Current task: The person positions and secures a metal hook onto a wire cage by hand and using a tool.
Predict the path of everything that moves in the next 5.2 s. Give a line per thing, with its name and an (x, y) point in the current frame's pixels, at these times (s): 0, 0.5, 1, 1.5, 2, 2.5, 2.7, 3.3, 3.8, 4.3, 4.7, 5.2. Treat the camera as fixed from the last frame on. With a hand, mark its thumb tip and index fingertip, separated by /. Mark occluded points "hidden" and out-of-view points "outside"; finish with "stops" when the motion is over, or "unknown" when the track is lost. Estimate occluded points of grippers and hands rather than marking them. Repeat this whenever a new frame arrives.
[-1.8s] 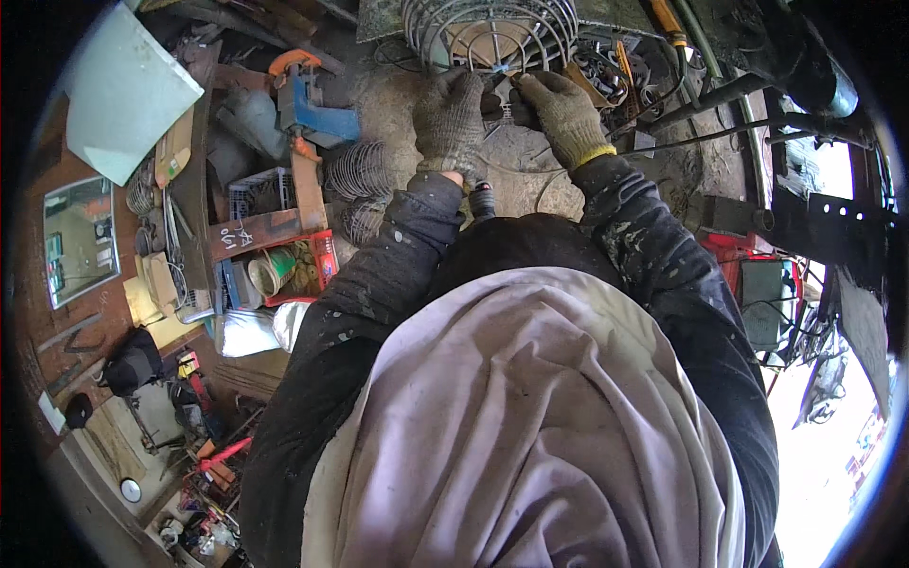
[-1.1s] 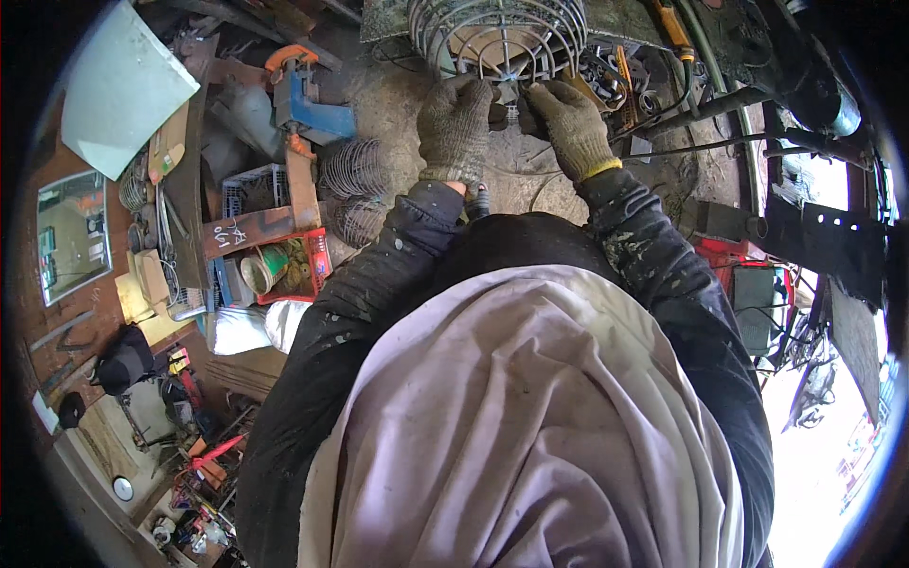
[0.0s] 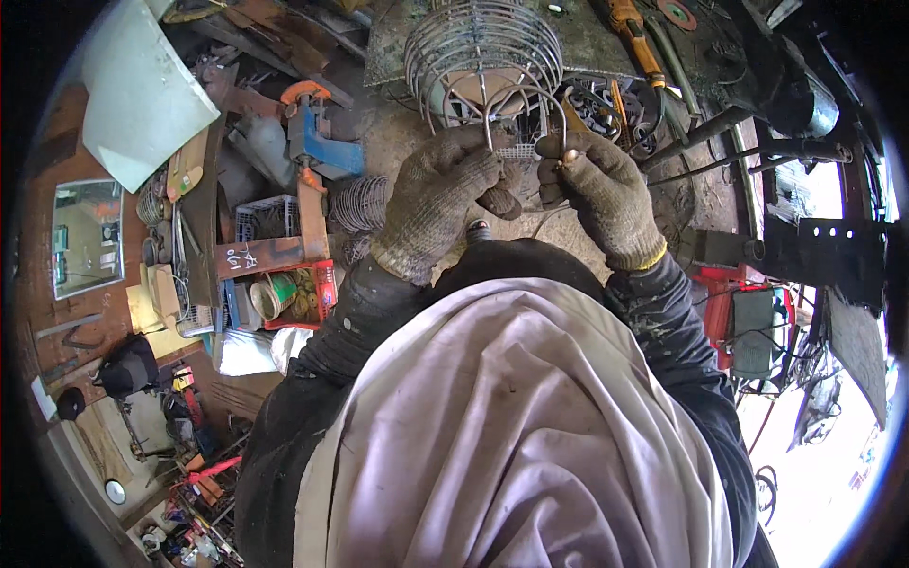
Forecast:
U-shaped metal wire hook: (525, 88) (441, 111) (320, 91) (346, 36) outside outside outside outside outside outside outside outside
left hand: (493, 161)/(503, 145) (423, 167)/(441, 163) (296, 127)/(313, 127) (317, 54)/(329, 66) outside outside outside outside outside outside outside outside
right hand: (567, 154)/(543, 151) (487, 164)/(470, 162) (333, 113)/(337, 120) (355, 49)/(357, 57) outside/(371, 8) outside outside/(379, 4) outside outside outside outside outside

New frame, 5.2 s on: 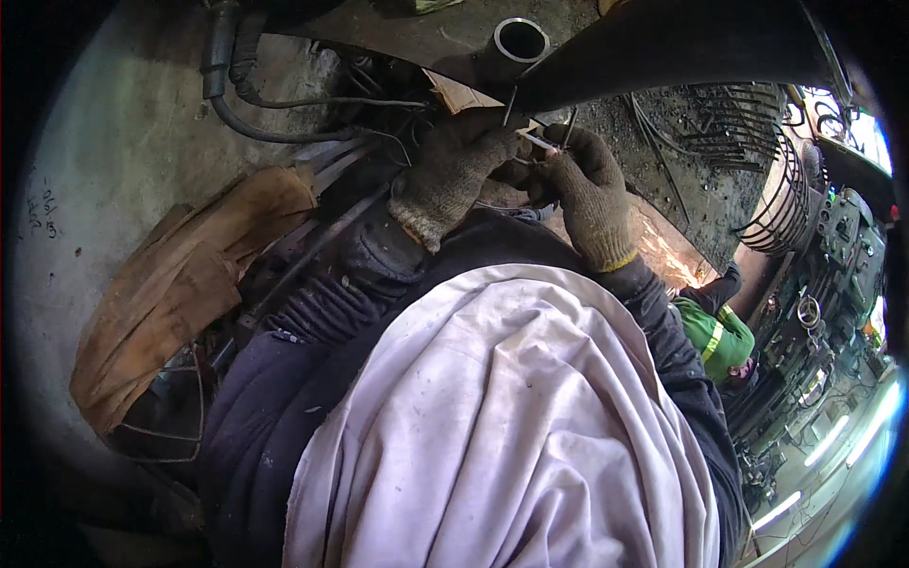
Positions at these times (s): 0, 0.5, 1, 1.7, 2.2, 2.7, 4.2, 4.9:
U-shaped metal wire hook: (533, 160) (538, 158) (534, 151) (542, 140) (545, 121) hidden (548, 114) (547, 112)
left hand: (511, 143)/(527, 136) (506, 139)/(524, 123) (497, 127)/(511, 121) (519, 128)/(533, 119) (530, 123)/(531, 105) (548, 136)/(539, 112) (537, 114)/(514, 72) (536, 108)/(514, 70)
right hand: (555, 153)/(547, 138) (568, 162)/(557, 132) (585, 145)/(552, 129) (568, 132)/(554, 130) (572, 115)/(557, 115) (575, 110)/(565, 107) (609, 119)/(586, 101) (583, 112)/(573, 100)

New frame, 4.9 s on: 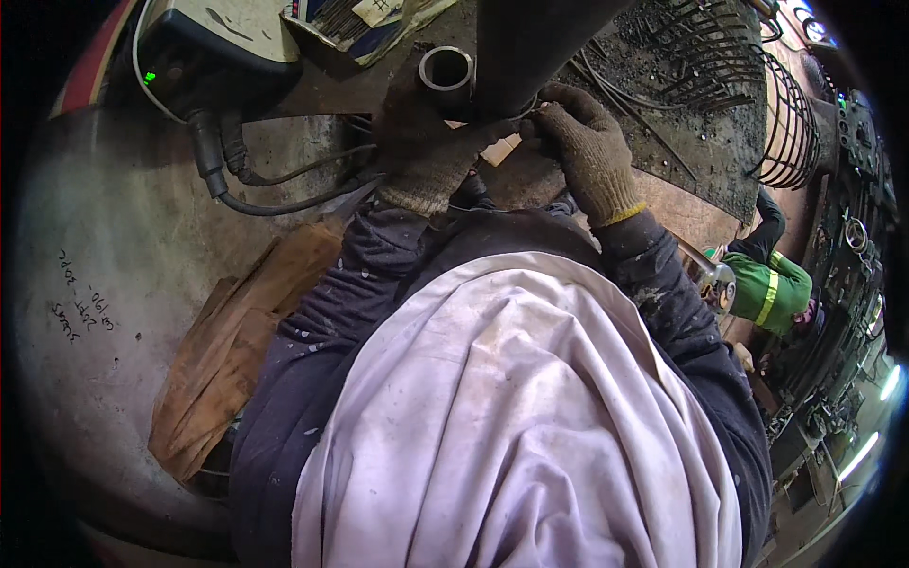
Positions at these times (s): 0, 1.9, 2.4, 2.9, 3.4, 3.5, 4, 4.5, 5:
U-shaped metal wire hook: (514, 116) hidden hidden (517, 115) (515, 115) (515, 116) (513, 116) (499, 132) (501, 161)
left hand: (501, 117)/(470, 88) (513, 127)/(466, 87) (505, 133)/(462, 75) (514, 134)/(472, 83) (501, 137)/(476, 84) (502, 137)/(472, 83) (507, 130)/(458, 67) (488, 136)/(458, 112) (485, 155)/(497, 155)
right hand: (546, 106)/(537, 95) (575, 68)/(549, 44) (581, 50)/(521, 29) (601, 76)/(542, 39) (557, 66)/(532, 21) (585, 57)/(521, 21) (567, 54)/(541, 38) (530, 95)/(527, 80) (533, 133)/(531, 102)

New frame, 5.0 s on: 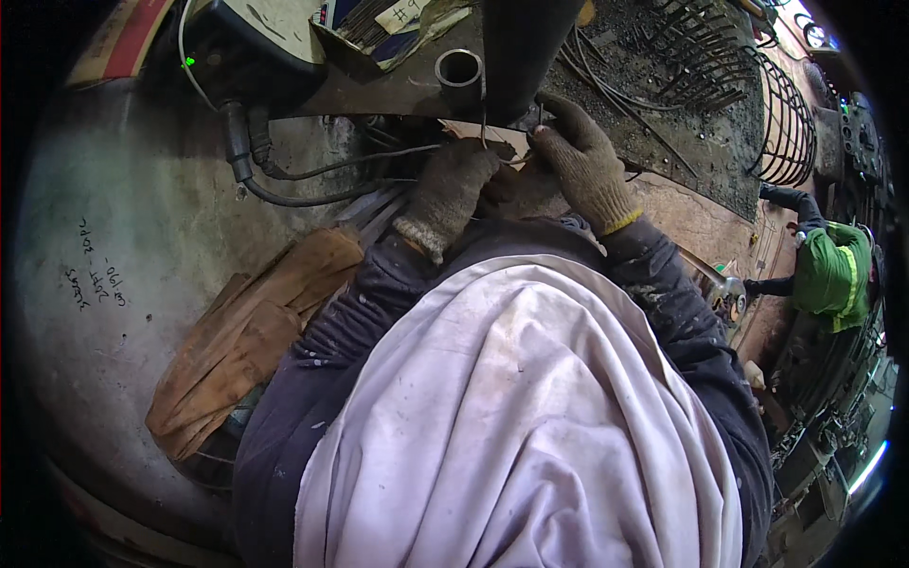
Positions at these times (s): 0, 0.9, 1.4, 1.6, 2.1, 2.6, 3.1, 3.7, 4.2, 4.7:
U-shaped metal wire hook: (510, 160) (502, 171) (500, 162) (507, 155) (521, 130) (520, 124) (517, 124) (527, 120) hidden hidden
left hand: (495, 154)/(506, 156) (507, 149)/(529, 154) (469, 136)/(485, 134) (483, 145)/(493, 138) (504, 133)/(507, 123) (506, 125)/(512, 118) (504, 132)/(458, 89) (511, 130)/(472, 67) (513, 137)/(498, 95) (505, 143)/(496, 109)
right hand: (538, 132)/(537, 106) (529, 139)/(543, 113) (520, 123)/(547, 96) (529, 117)/(542, 95) (535, 114)/(537, 106) (538, 109)/(538, 107) (537, 110)/(536, 101) (619, 87)/(583, 56) (585, 67)/(522, 37) (585, 33)/(500, 30)

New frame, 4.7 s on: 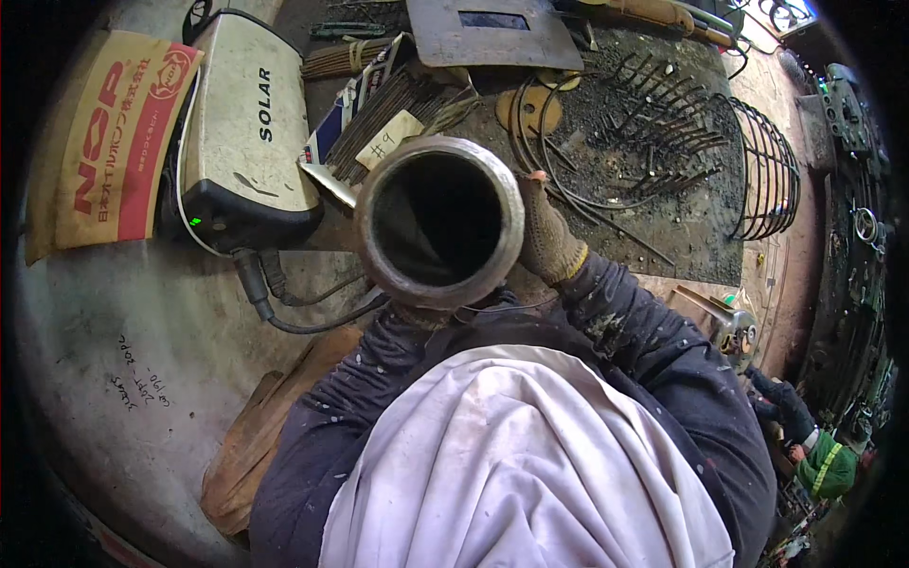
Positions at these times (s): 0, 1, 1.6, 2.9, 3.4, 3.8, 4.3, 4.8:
U-shaped metal wire hook: hidden hidden (499, 245) (553, 336) (763, 255) (811, 252) (819, 215) (831, 172)
left hand: (490, 264)/(479, 233) (488, 274)/(466, 237) (499, 259)/(468, 221) (527, 310)/(527, 274) (741, 306)/(737, 298) (792, 311)/(789, 284) (800, 270)/(795, 251) (829, 225)/(823, 211)
right hand: (543, 165)/(471, 156) (543, 140)/(444, 131) (527, 180)/(518, 165) (585, 300)/(569, 259) (763, 310)/(744, 298) (803, 297)/(786, 294) (818, 264)/(802, 256) (836, 211)/(823, 208)

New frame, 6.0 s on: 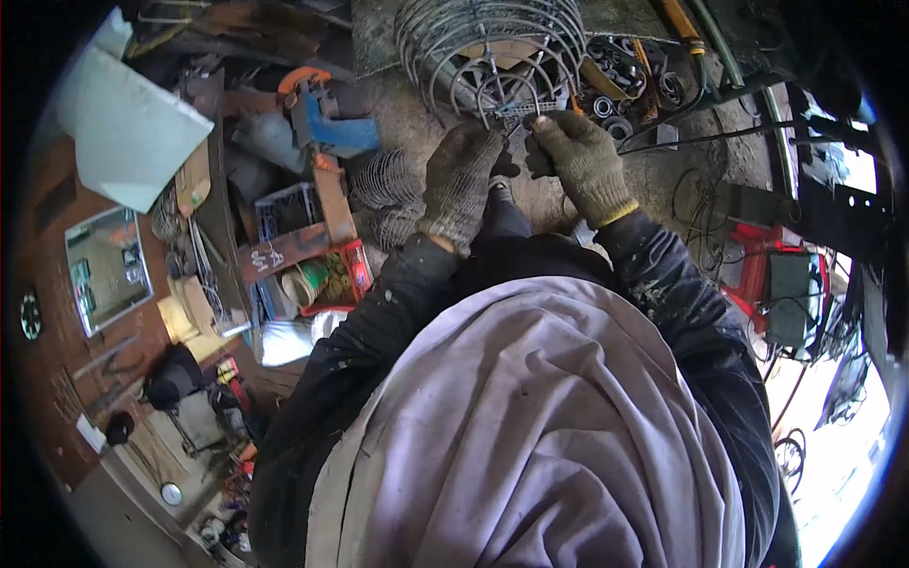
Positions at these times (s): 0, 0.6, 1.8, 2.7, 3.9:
left hand: (493, 138)/(499, 133) (495, 124)/(498, 120) (497, 144)/(498, 119) (501, 132)/(506, 122) (489, 119)/(494, 114)
right hand: (539, 125)/(529, 131) (537, 110)/(531, 112) (535, 116)/(531, 115) (574, 137)/(564, 138) (668, 188)/(663, 187)

